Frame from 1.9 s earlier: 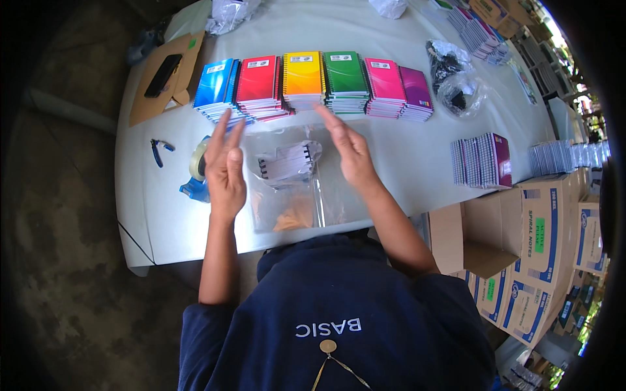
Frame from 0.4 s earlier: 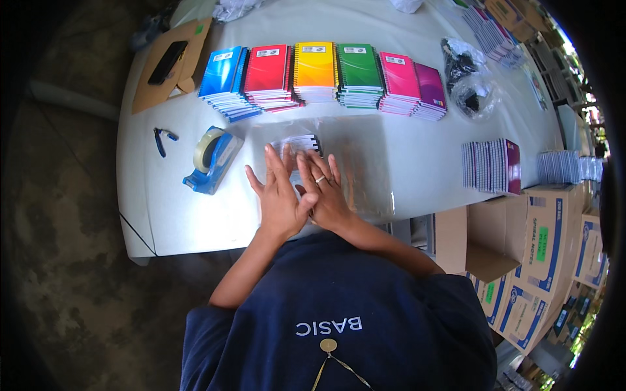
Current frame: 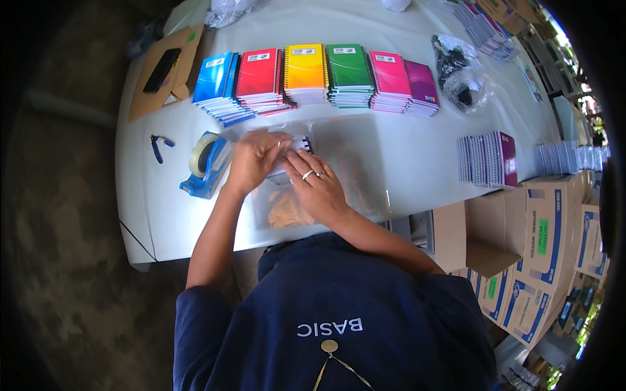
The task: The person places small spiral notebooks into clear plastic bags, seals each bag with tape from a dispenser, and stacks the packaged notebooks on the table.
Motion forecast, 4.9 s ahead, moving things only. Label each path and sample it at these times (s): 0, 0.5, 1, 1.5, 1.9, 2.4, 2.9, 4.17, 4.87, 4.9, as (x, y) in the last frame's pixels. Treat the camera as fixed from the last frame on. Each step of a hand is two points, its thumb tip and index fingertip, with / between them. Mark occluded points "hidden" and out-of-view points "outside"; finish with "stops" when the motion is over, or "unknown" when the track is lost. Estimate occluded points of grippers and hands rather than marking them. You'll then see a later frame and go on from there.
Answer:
plastic-wrapped notebook bundle: (291, 156) (283, 158) (286, 159) (283, 161) (284, 162) (281, 159) (351, 148) hidden hidden hidden
blue tape dispenser: (205, 165) (205, 165) (205, 165) (205, 165) (205, 165) (205, 165) (190, 170) stops
left hand: (285, 144)/(286, 140) (286, 182)/(297, 171) (182, 186)/(201, 189) (206, 222)/(209, 225) (289, 173)/(296, 192) (270, 187)/(262, 195) (210, 145)/(192, 144) (333, 114)/(329, 93) (412, 117)/(407, 114) (414, 120)/(407, 114)
right hand: (295, 180)/(288, 164) (300, 173)/(292, 155) (298, 172)/(294, 173) (296, 175)/(295, 175) (299, 177)/(297, 174) (299, 181)/(281, 157) (365, 166)/(368, 130) (459, 143)/(464, 135) (437, 130)/(441, 121) (440, 131)/(442, 121)

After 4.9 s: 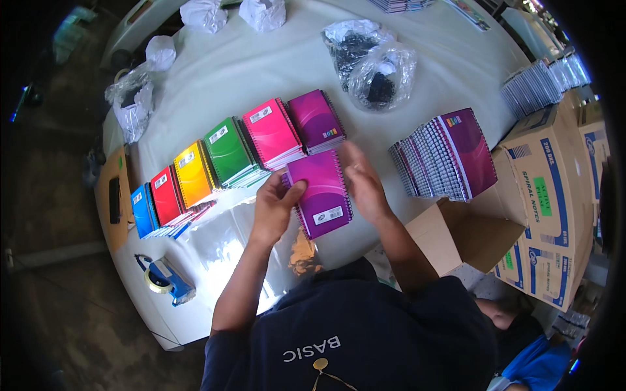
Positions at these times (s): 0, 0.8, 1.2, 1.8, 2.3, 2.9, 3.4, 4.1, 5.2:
stack of assorted spiral notebooks: (319, 193) (336, 188) (338, 194) (323, 199) (317, 203) (313, 210) (304, 218) (296, 239) (276, 246)
pink spiral notebook: (272, 130) (327, 183) hidden hidden hidden hidden hidden hidden hidden
pink spiral notebook: hidden (275, 127) (329, 187) (332, 199) hidden hidden hidden hidden hidden
green spiral notebook: (229, 150) (229, 150) (229, 150) (301, 189) (317, 202) hidden hidden hidden hidden
green spiral notebook: hidden hidden hidden (228, 158) (229, 156) (312, 214) hidden hidden hidden
yellow spiral notebook: (195, 174) (195, 174) (195, 174) (195, 174) (195, 174) (198, 168) (307, 220) hidden hidden
red spiral notebook: (166, 195) (166, 195) (166, 195) (166, 195) (166, 195) (166, 195) (166, 195) (305, 235) hidden
left hand: (303, 181)/(301, 170) (291, 157)/(289, 138) (310, 206)/(317, 195) (292, 234)/(301, 223) (243, 177)/(239, 163) (203, 202)/(196, 185) (188, 210)/(168, 189) (212, 213)/(216, 194) (281, 263)/(260, 229)
right hand: (339, 174)/(340, 159) (349, 188)/(338, 177) (354, 186)/(339, 175) (327, 196)/(319, 182) (325, 200)/(315, 189) (323, 205)/(312, 196) (308, 216)/(300, 202) (304, 221)/(289, 223) (280, 269)/(281, 220)

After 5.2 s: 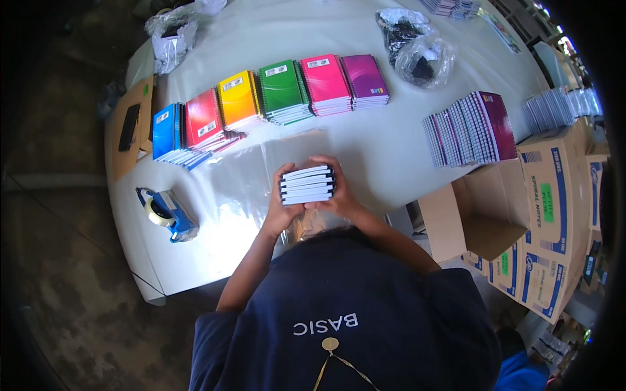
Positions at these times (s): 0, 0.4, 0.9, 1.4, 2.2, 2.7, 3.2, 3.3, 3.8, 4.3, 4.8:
stack of assorted spiral notebooks: (307, 185) (312, 172) (295, 186) (282, 216) (282, 198) (270, 194) (269, 192) stops
yellow spiral notebook: hidden hidden (298, 184) (268, 236) hidden hidden hidden hidden hidden hidden hidden
blue spiral notebook: (166, 131) (166, 131) (160, 133) (283, 215) hidden hidden (269, 192) stops
left hand: (307, 204)/(292, 166) (317, 191)/(301, 165) (180, 141)/(165, 127) (242, 208)/(250, 192) (283, 213)/(268, 191) (283, 217)/(266, 194) (274, 211)/(270, 215) (272, 205)/(266, 214) (241, 195)/(247, 180) (251, 195)/(251, 177) (254, 195)/(244, 175)
right hand: (307, 208)/(318, 159) (311, 194)/(316, 158) (296, 186)/(292, 167) (284, 191)/(269, 193) (282, 212)/(283, 183) (278, 217)/(282, 183) (264, 204)/(292, 207) (266, 199)/(292, 205) (276, 185)/(284, 159) (279, 192)/(284, 166) (277, 193)/(285, 163)

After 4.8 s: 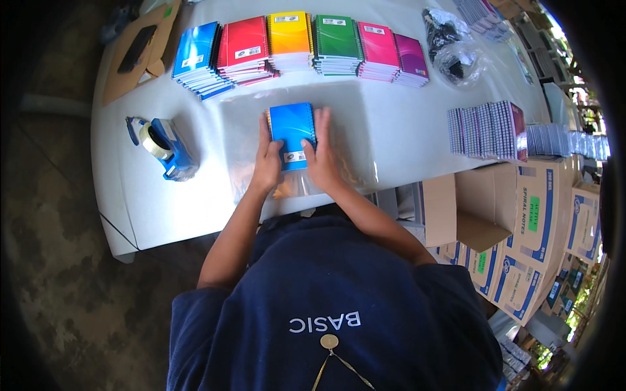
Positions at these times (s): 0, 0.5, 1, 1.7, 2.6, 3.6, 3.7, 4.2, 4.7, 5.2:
left hand: (278, 138)/(266, 117) (251, 153)/(232, 141) (250, 152)/(239, 138) (247, 157)/(233, 147) (233, 172)/(239, 172) (266, 143)/(263, 146) (254, 141)/(252, 141) (250, 134)/(239, 124) (274, 145)/(268, 151) (301, 148)/(297, 144)
right hand: (305, 141)/(320, 111) (355, 140)/(360, 126) (349, 142)/(348, 130) (343, 180)/(345, 183) (362, 156)/(355, 159) (320, 133)/(344, 112) (324, 136)/(348, 112) (363, 115)/(363, 110) (329, 133)/(334, 139) (300, 143)/(306, 149)

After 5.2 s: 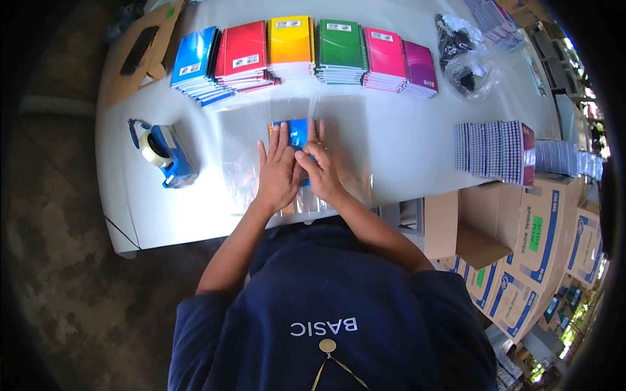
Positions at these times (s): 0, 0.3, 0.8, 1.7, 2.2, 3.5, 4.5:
stack of assorted spiral notebooks: (295, 149) (294, 153) (297, 153) (298, 153) (295, 155) (291, 149) (293, 132)
clear plastic wrapping sheet: (297, 158) (296, 161) (300, 161) (301, 158) (298, 159) (291, 154) (294, 127)
left hand: (299, 161)/(295, 156) (296, 164)/(283, 125) (291, 182)/(289, 152) (161, 177)/(163, 179) (184, 200)/(191, 197) (276, 132)/(255, 127) (310, 161)/(292, 128)
right hand: (298, 156)/(304, 162) (291, 158)/(297, 158) (296, 163)/(305, 164) (305, 169)/(292, 140) (302, 173)/(288, 123) (291, 147)/(317, 119) (301, 132)/(324, 103)

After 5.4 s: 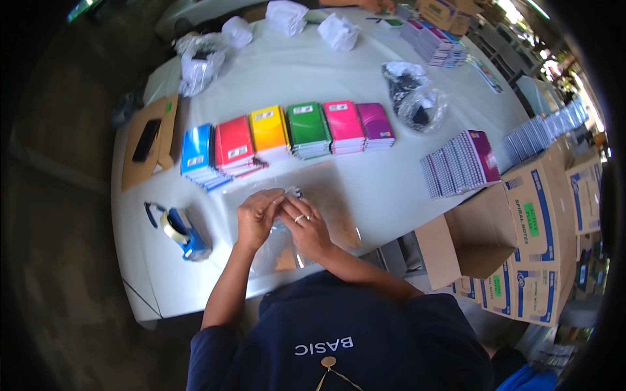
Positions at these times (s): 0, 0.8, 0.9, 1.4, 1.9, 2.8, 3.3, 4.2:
stack of assorted spiral notebooks: (284, 203) (281, 208) (282, 208) (284, 205) (279, 211) (269, 211) (270, 209) (271, 206)
clear plastic wrapping sheet: (284, 200) (281, 208) (282, 208) (284, 205) (279, 211) (269, 211) (270, 209) (271, 206)
left hand: (277, 201)/(279, 194) (185, 248)/(191, 250) (186, 249)/(192, 250) (193, 232)/(207, 233) (278, 227)/(281, 241) (245, 209)/(251, 191) (251, 240)/(228, 198) (272, 219)/(251, 196)
right hand: (288, 223)/(280, 210) (292, 219)/(288, 208) (292, 219)/(288, 209) (294, 218)/(291, 206) (292, 230)/(276, 210) (276, 212)/(269, 197) (304, 191)/(302, 157) (271, 208)/(279, 183)

